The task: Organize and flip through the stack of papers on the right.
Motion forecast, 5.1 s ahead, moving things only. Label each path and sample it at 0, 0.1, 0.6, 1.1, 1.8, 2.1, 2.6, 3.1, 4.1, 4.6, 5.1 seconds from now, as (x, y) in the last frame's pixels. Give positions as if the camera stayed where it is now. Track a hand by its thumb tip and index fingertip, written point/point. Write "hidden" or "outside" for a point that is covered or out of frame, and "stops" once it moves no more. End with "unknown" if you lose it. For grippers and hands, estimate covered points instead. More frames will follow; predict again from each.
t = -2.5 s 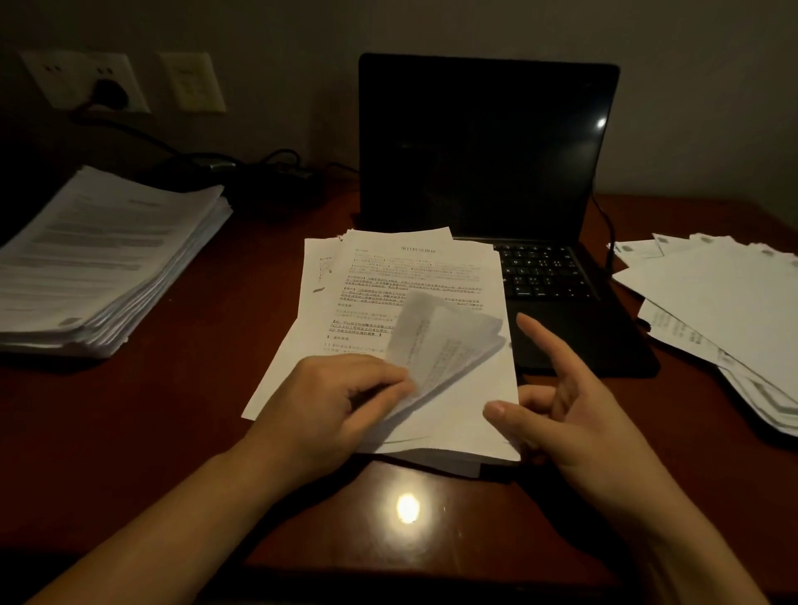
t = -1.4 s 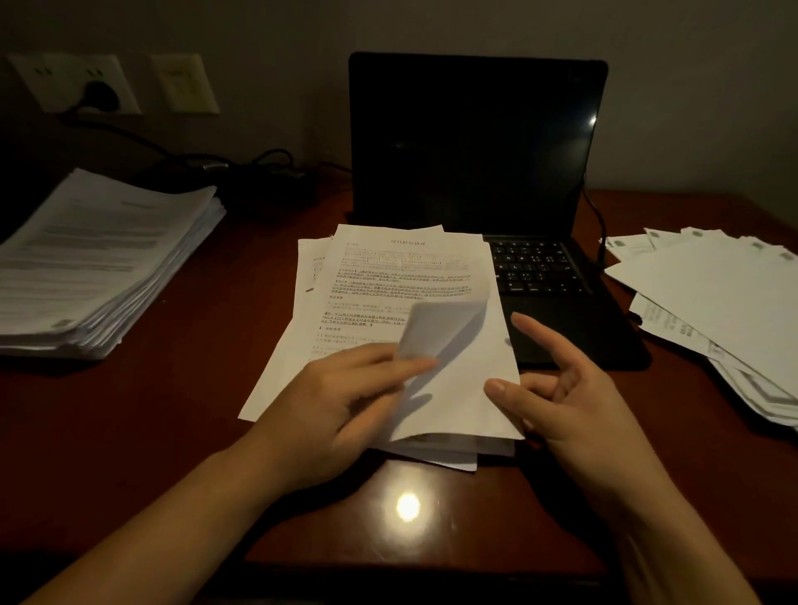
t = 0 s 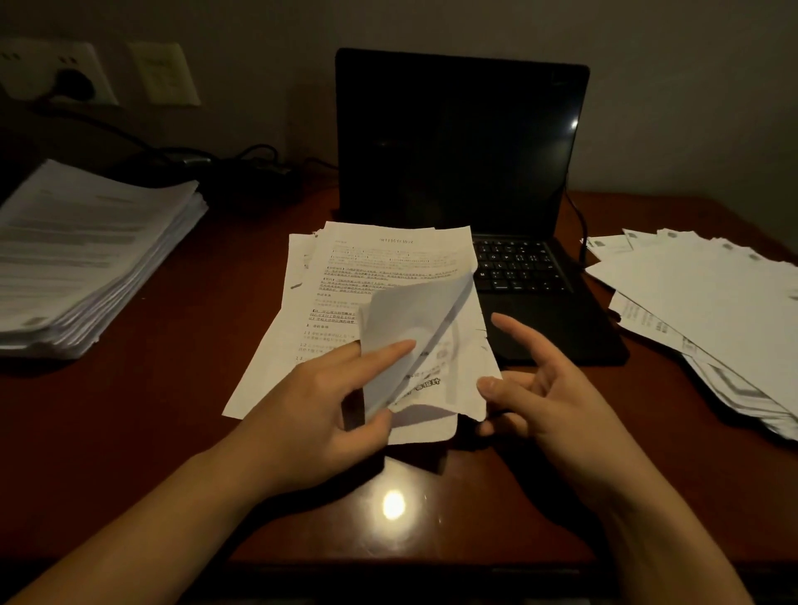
stapled printed contracts: (380, 327) (382, 326) (382, 328) (390, 330) (390, 323) (391, 324) (395, 330) (390, 218) (323, 183) (328, 220) (166, 218)
left hand: (397, 410)/(414, 335) (396, 394)/(414, 329) (413, 446)/(429, 362) (369, 368)/(412, 331) (407, 413)/(409, 366) (386, 360)/(397, 292) (418, 408)/(407, 285) (319, 262)/(289, 211) (296, 253)/(278, 206) (317, 298)/(314, 275) (151, 255)/(123, 187)
right hand: (474, 381)/(495, 308) (475, 375)/(493, 310) (449, 388)/(485, 313) (458, 387)/(487, 313) (463, 365)/(487, 308) (479, 350)/(502, 297) (459, 318)/(446, 322) (475, 285)/(467, 246) (436, 230)/(471, 193) (416, 279)/(435, 240) (312, 234)/(308, 206)

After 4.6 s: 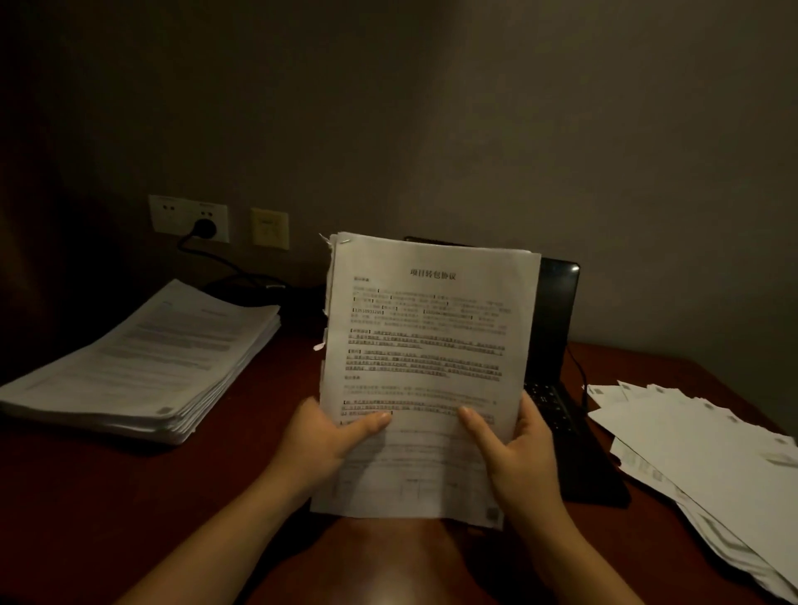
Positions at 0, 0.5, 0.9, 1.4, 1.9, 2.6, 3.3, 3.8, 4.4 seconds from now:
stapled printed contracts: (424, 378) (325, 366) (200, 341) (167, 355) (163, 365) (152, 364) (161, 357) stops
thick stack of loose papers: (711, 462) (711, 462) (711, 462) (711, 462) (711, 462) (711, 462) (711, 462) (711, 462) (752, 490)
left hand: (386, 420)/(384, 402) (266, 372)/(258, 323) (134, 336)/(140, 297) (107, 351)/(114, 318) (116, 358)/(130, 337) (116, 357)/(120, 345) (396, 381)/(401, 335) (635, 454)/(630, 404) (665, 426)/(641, 397)
right hand: (461, 415)/(475, 387) (379, 368)/(378, 347) (268, 348)/(272, 322) (202, 359)/(231, 334) (195, 365)/(232, 339) (189, 361)/(228, 344) (433, 384)/(456, 367) (683, 454)/(693, 448) (729, 482)/(743, 464)

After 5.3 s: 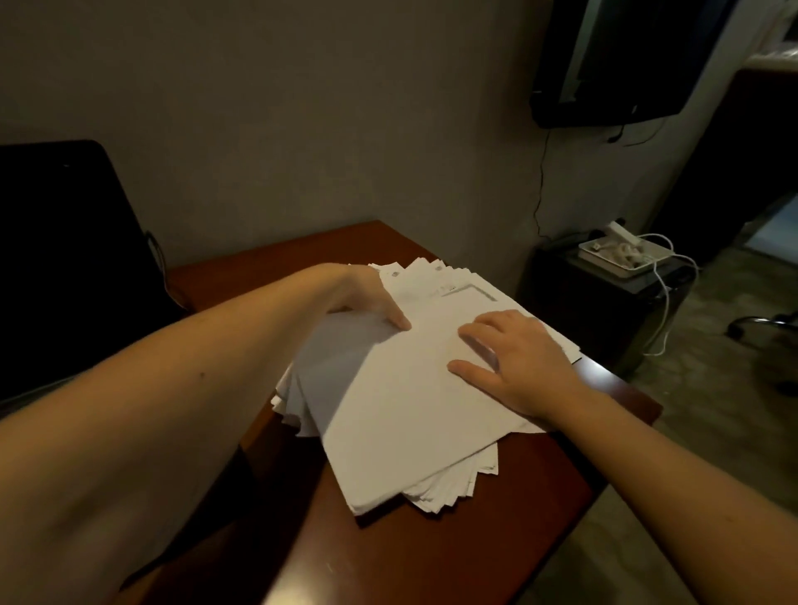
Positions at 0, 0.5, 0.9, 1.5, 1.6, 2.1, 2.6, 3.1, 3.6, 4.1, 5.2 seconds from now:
thick stack of loose papers: (418, 387) (413, 396) (419, 422) (284, 379) (190, 403) outside hidden hidden hidden hidden hidden
left hand: (411, 332)/(375, 309) (386, 336)/(370, 300) (396, 370)/(375, 367) (226, 338)/(238, 321) (130, 353)/(154, 327) outside outside outside outside outside outside
right hand: (448, 359)/(456, 328) (445, 347)/(467, 322) (429, 366)/(463, 329) (401, 318)/(466, 274) (338, 334)/(398, 297) outside/(19, 550) outside outside (54, 553)/(57, 570) (6, 582)/(40, 545) (97, 524)/(127, 484)

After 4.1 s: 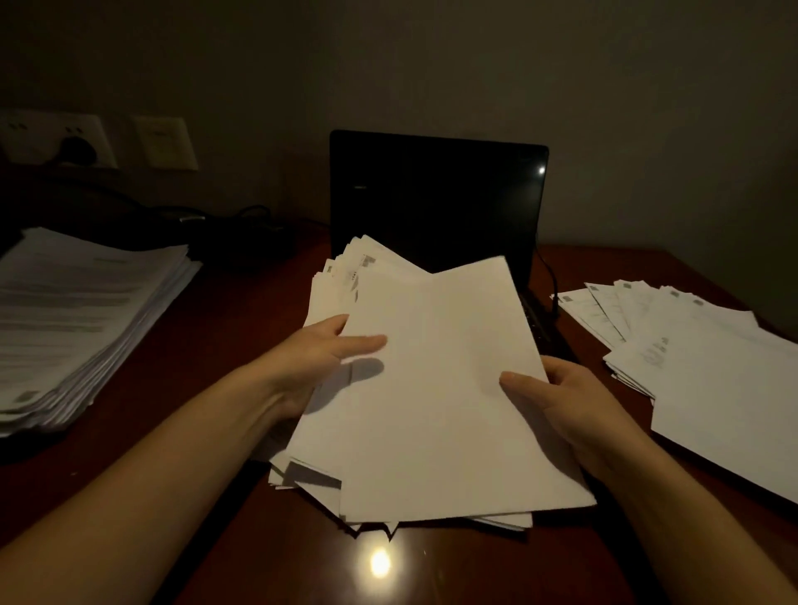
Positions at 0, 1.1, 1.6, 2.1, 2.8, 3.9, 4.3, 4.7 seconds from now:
white sheets with stamped page: (436, 387) (430, 389) (409, 378) (381, 381) (396, 353) (389, 336) (359, 351) (390, 393)
left hand: (385, 341)/(373, 326) (300, 304)/(297, 328) (280, 298)/(232, 313) (281, 342)/(281, 342) (220, 285)/(241, 290) (333, 323)/(310, 292) (343, 299)/(342, 300) (384, 290)/(386, 289)
right hand: (505, 372)/(503, 366) (534, 369)/(535, 359) (517, 351)/(514, 334) (481, 352)/(474, 334) (489, 369)/(469, 342) (446, 346)/(437, 317) (439, 292)/(492, 209) (415, 293)/(410, 282)

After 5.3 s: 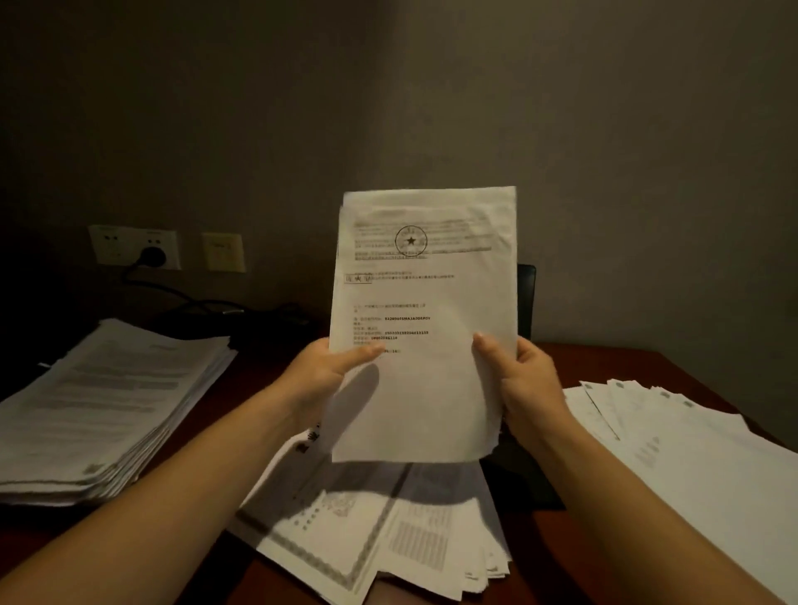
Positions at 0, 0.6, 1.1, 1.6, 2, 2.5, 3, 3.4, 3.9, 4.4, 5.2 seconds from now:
thick stack of loose papers: (387, 518) (387, 518) (387, 518) (387, 518) (387, 518) (387, 518) (387, 518) (387, 518) (387, 518) (389, 449) (388, 455)
white sheets with stamped page: (424, 324) (420, 336) (367, 327) (213, 362) (97, 397) (105, 402) (110, 393) stops
sheets with bordered business license: (324, 518) (324, 518) (324, 518) (324, 518) (324, 518) (324, 518) (324, 518) (324, 518) (324, 518) (378, 475) (394, 487)
left hand: (384, 345)/(382, 336) (382, 366)/(379, 353) (312, 347)/(302, 297) (142, 376)/(151, 320) (15, 406)/(31, 349) (22, 402)/(37, 374) (98, 394)/(85, 350) (272, 423)/(268, 377) (389, 467)/(377, 427) (384, 450)/(386, 424) (416, 534)/(425, 505)
right hand: (478, 333)/(475, 336) (466, 354)/(473, 336) (414, 346)/(418, 329) (278, 365)/(274, 350) (167, 405)/(191, 376) (145, 409)/(180, 391) (171, 401)/(207, 380) (315, 421)/(324, 405) (448, 510)/(444, 482) (420, 529)/(439, 456) (471, 530)/(492, 466)

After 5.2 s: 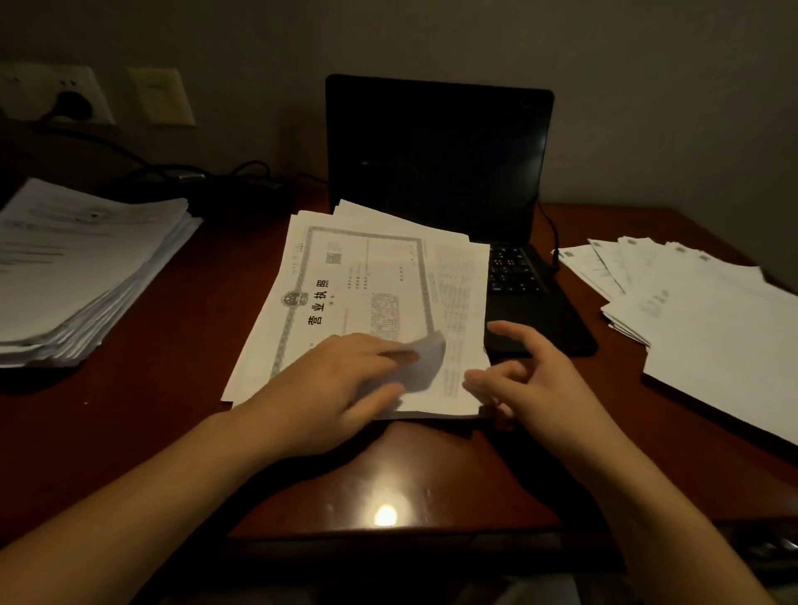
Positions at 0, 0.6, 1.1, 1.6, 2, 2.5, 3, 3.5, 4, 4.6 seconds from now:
thick stack of loose papers: (374, 312) (372, 316) (371, 311) (376, 307) (375, 308) (439, 370) stops
sheets with bordered business license: (355, 306) (360, 303) (359, 299) (361, 293) (358, 289) (377, 295) (381, 286) (325, 305) (306, 324) (306, 422)
printed text sheet: hidden hidden hidden hidden hidden (456, 358) (529, 329) (480, 187) (401, 228) (333, 322)
left hand: (402, 381)/(413, 356) (377, 344)/(401, 301) (395, 358)/(397, 358) (408, 376)/(408, 342) (381, 349)/(383, 350) (385, 365)/(406, 312) (298, 257)/(279, 252) (273, 305)/(288, 306) (264, 286)/(277, 288) (301, 286)/(321, 275)
right hand: (462, 377)/(487, 318) (451, 368)/(487, 307) (451, 358)/(484, 308) (448, 358)/(477, 306) (485, 331)/(464, 341) (476, 325)/(464, 339) (499, 301)/(486, 271) (506, 247)/(502, 224) (449, 291)/(434, 269) (365, 258)/(347, 159)

